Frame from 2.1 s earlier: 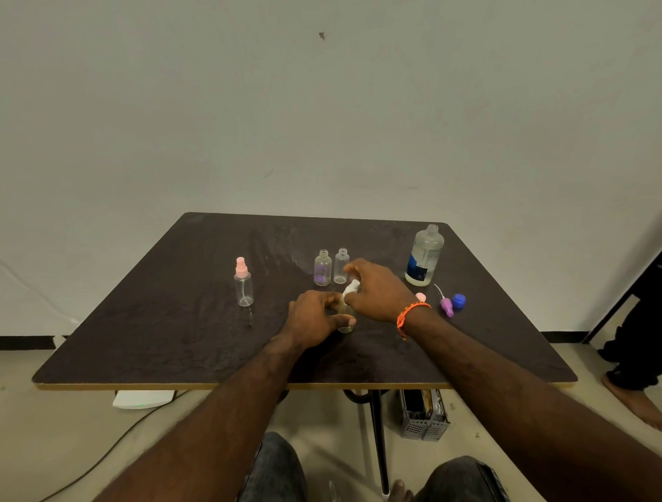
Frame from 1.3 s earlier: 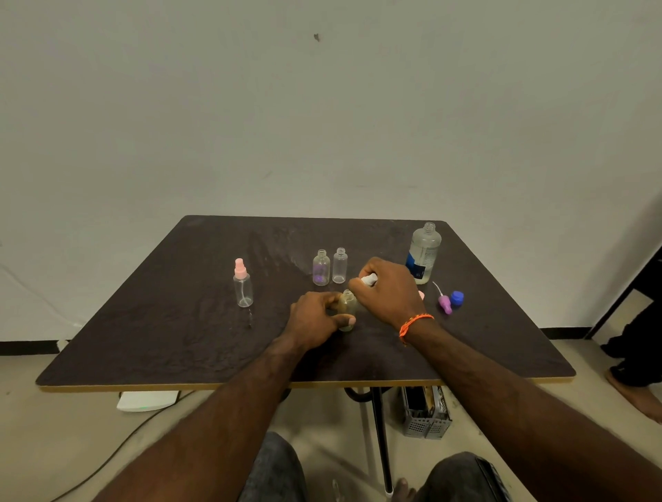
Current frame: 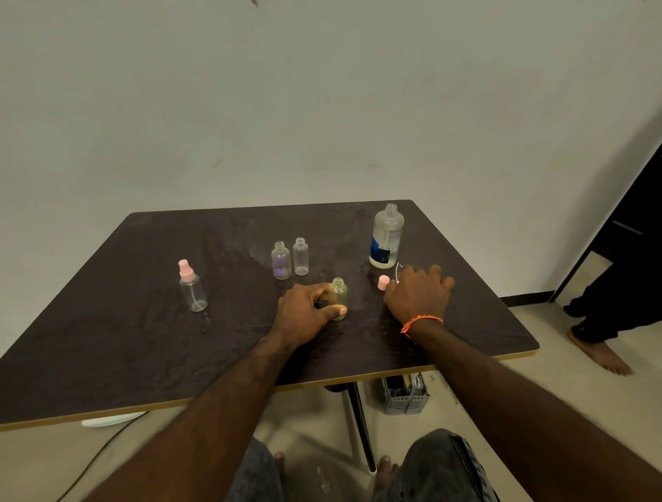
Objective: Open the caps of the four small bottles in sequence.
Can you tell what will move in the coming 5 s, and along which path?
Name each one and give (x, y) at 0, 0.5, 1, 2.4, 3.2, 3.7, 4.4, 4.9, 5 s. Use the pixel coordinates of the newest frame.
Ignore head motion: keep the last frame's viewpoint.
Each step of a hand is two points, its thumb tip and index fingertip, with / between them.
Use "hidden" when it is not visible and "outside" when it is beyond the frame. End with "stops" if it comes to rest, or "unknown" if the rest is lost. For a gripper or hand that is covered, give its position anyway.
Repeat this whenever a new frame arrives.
small yellow-tinted bottle: (338, 299) (325, 301) (265, 281) (256, 266) stops
pink spray cap: (186, 270) (186, 270) (186, 270) (188, 271) (297, 280) (311, 273) stops
small clear bottle: (194, 295) (194, 295) (194, 295) (195, 293) (301, 305) (310, 303) stops
left hand: (344, 308)/(337, 287) (332, 310)/(324, 292) (270, 287)/(263, 286) (204, 292)/(177, 276) (309, 307)/(302, 296) (318, 306)/(307, 299) stops
right hand: (393, 281)/(406, 280) (344, 297)/(338, 295) (284, 297)/(270, 281) (229, 301)/(219, 271) (316, 300)/(306, 286) (305, 277)/(311, 278) (300, 292)/(298, 268) (299, 293)/(300, 267) (299, 286)/(305, 266)

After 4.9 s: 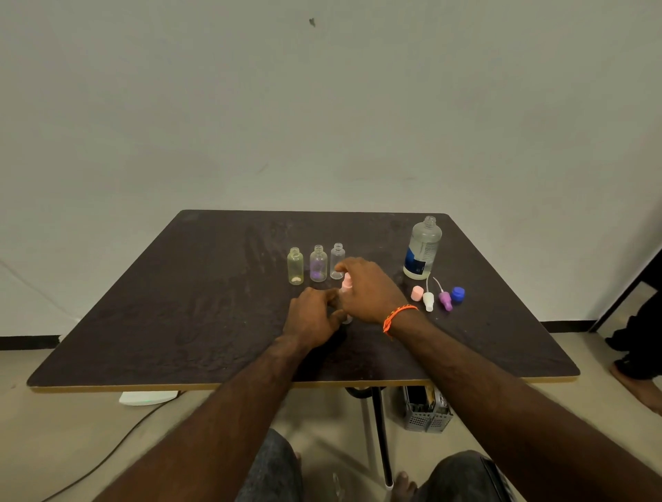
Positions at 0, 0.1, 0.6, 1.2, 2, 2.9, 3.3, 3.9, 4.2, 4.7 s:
pink spray cap: (346, 282) (348, 281) (348, 280) (348, 279) (348, 281) (367, 267) (412, 268) (441, 297) stops
small clear bottle: (344, 308) (345, 310) (345, 309) (345, 308) (344, 309) (348, 301) (357, 300) (388, 300) stops
left hand: (349, 312)/(344, 305) (350, 313)/(343, 307) (353, 312)/(344, 306) (353, 314)/(340, 311) (350, 314)/(338, 313) (354, 302)/(342, 306) (366, 301)/(355, 304) (397, 303)/(384, 291) (396, 305)/(386, 294) (391, 307)/(378, 294)
right hand: (337, 295)/(338, 271) (337, 289)/(343, 270) (340, 285)/(347, 274) (345, 285)/(347, 281) (345, 287)/(344, 277) (367, 269)/(361, 261) (409, 263)/(412, 271) (438, 292)/(452, 294) (441, 295)/(449, 297) (423, 298)/(426, 291)

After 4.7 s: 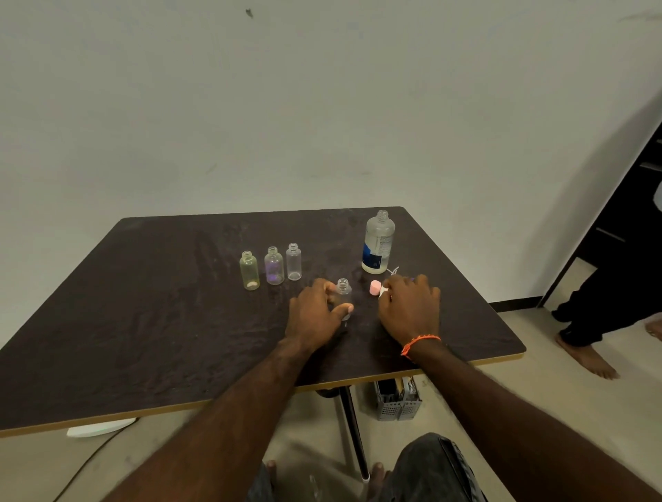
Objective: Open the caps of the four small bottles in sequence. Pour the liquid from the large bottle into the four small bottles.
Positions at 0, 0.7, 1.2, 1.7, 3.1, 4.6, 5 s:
small clear bottle: (343, 297) (256, 304) (257, 299) stops
large clear bottle with blue label: (378, 243) (378, 243) (378, 243) (378, 243) (344, 264) (320, 285) (306, 283)
left hand: (350, 304)/(337, 292) (265, 310)/(252, 297) (264, 305)/(240, 271) (350, 263)/(325, 228) (345, 266)/(329, 238) (271, 303)/(253, 291) (268, 307)/(256, 286)
right hand: (380, 292)/(383, 285) (272, 301)/(267, 293) (288, 307)/(280, 292) (391, 256)/(386, 247) (344, 266)/(354, 240) (307, 290)/(327, 254) (302, 302)/(298, 261)

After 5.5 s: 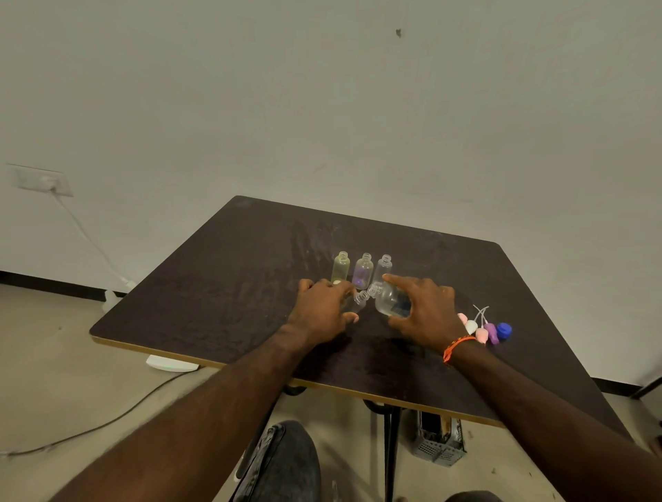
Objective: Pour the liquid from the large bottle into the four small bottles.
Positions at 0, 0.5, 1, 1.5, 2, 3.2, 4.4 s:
small clear bottle: (355, 302) (358, 303) (358, 304) (358, 303) (357, 303) (356, 303) (318, 282)
large clear bottle with blue label: (394, 300) (398, 302) (401, 302) (402, 300) (401, 299) (396, 299) (408, 298)
left hand: (359, 314)/(353, 289) (360, 313)/(357, 285) (360, 314)/(356, 288) (360, 313)/(356, 288) (360, 313)/(356, 286) (358, 314)/(353, 286) (325, 286)/(311, 271)
right hand: (388, 315)/(387, 272) (393, 315)/(392, 271) (396, 317)/(394, 272) (398, 314)/(394, 270) (397, 313)/(394, 268) (391, 315)/(390, 271) (393, 307)/(421, 274)

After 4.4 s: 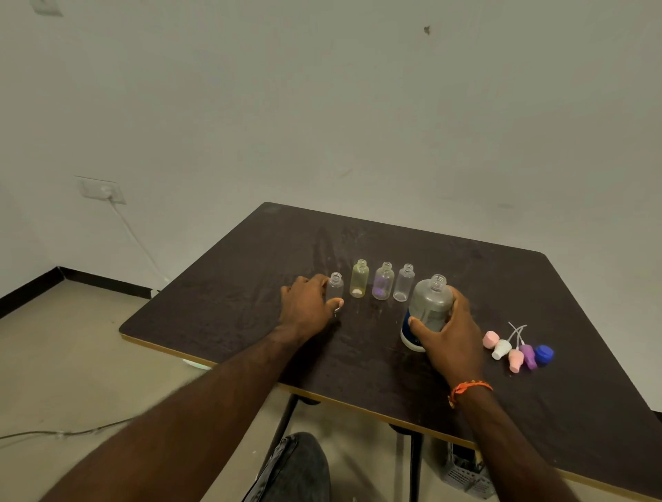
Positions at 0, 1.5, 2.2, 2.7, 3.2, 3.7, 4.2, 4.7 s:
small yellow-tinted bottle: (359, 279) (362, 280) (371, 312) (379, 316) stops
small clear bottle: (334, 291) (324, 267) stops
left hand: (341, 295)/(328, 279) (370, 282)/(357, 269) (377, 321)/(369, 299) (387, 324)/(379, 299) (389, 326)/(382, 300) stops
right hand: (411, 321)/(443, 287) (413, 324)/(442, 293) (409, 328)/(428, 281) (420, 340)/(425, 287) (423, 335)/(425, 282) stops

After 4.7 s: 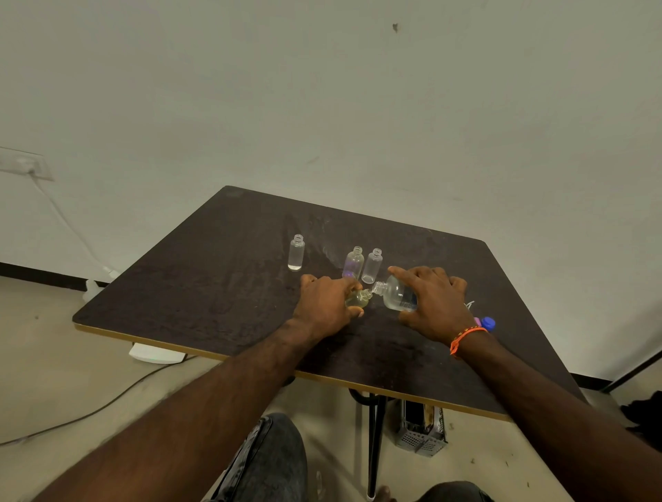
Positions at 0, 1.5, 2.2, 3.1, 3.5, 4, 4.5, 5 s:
small yellow-tinted bottle: (358, 298) (357, 298) (357, 296) (333, 285) (323, 266) (315, 255) stops
left hand: (364, 307)/(358, 282) (363, 306)/(357, 281) (362, 303)/(354, 278) (342, 287)/(333, 265) (330, 271)/(323, 255) (322, 258)/(314, 242) (340, 256)/(324, 228) (367, 268)/(351, 259)
right hand: (397, 309)/(395, 262) (393, 314)/(392, 265) (389, 313)/(393, 267) (388, 306)/(412, 270) (388, 307)/(412, 269) (388, 307)/(411, 269) (387, 307)/(412, 268) (395, 305)/(418, 268)

